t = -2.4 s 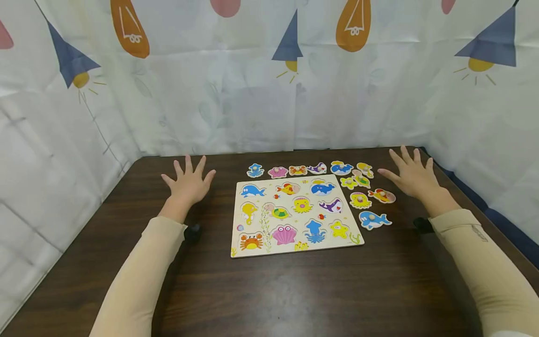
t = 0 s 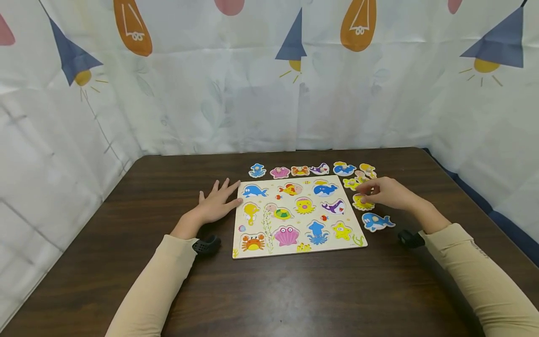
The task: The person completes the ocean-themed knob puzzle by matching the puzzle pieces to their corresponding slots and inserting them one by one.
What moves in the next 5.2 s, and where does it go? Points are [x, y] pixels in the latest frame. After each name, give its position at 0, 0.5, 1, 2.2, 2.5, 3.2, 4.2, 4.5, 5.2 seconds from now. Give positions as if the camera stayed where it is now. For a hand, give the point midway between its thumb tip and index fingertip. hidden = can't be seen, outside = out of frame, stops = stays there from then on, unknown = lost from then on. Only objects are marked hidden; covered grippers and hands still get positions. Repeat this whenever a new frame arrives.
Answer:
yellow octopus puzzle piece: [363, 202] [363, 203] [364, 203] [349, 193] [335, 192] [314, 197] [304, 205] stops
right hand: [352, 197] [354, 202] [354, 203] [340, 194] [326, 194] [303, 200] [294, 208] stops

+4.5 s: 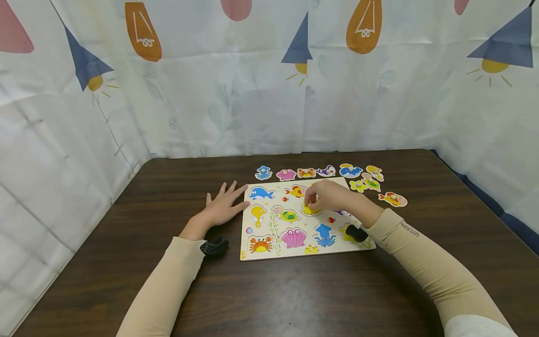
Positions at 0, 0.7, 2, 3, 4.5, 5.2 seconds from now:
blue dolphin puzzle piece: [381, 223] [381, 223] [381, 223] [384, 225] [366, 198] [332, 188]
right hand: [301, 210] [301, 210] [346, 202] [376, 225] [357, 199] [325, 186]

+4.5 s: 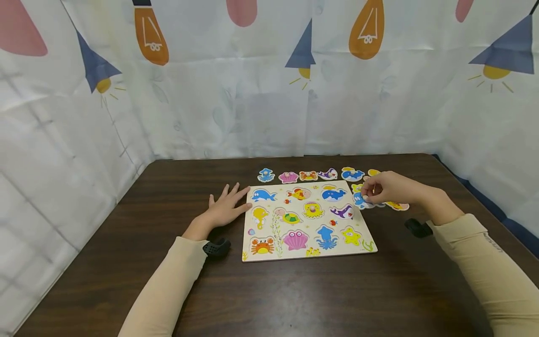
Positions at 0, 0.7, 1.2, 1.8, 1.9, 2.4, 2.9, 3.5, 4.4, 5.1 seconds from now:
blue dolphin puzzle piece: [367, 200] [334, 190] [313, 183] [291, 182] [288, 183] [274, 187] [266, 192] [263, 195] stops
right hand: [359, 201] [327, 188] [306, 185] [283, 184] [280, 184] [266, 187] [256, 192] [252, 195] stops

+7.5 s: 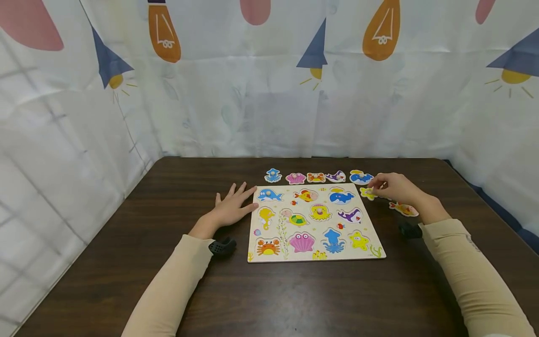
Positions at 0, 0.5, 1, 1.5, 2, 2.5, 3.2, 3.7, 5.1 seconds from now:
yellow starfish puzzle piece: [368, 193] [369, 193] [368, 193] [370, 188] [369, 195] [363, 215] [359, 236] stops
right hand: [365, 192] [364, 192] [362, 194] [365, 191] [363, 197] [356, 218] [351, 239] stops

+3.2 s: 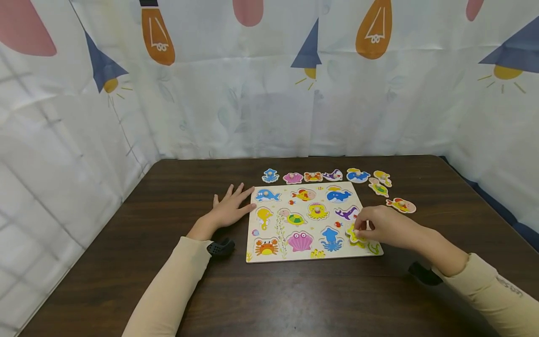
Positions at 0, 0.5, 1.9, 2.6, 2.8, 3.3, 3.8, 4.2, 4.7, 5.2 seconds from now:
right hand: [348, 237] [350, 240] [351, 238] [374, 206] [382, 203] [392, 202] [396, 206] [397, 207] [396, 206] [391, 202]

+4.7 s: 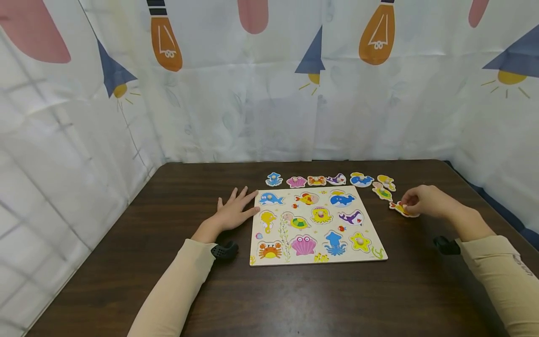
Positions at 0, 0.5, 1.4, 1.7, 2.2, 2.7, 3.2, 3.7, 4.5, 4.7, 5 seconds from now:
orange and yellow fish puzzle piece: [405, 209] [400, 204] [373, 195] [365, 193] [352, 195] [336, 196] [325, 197] [309, 198] stops
right hand: [400, 210] [395, 206] [367, 195] [359, 194] [345, 197] [330, 199] [317, 199] [303, 200] [298, 200] stops

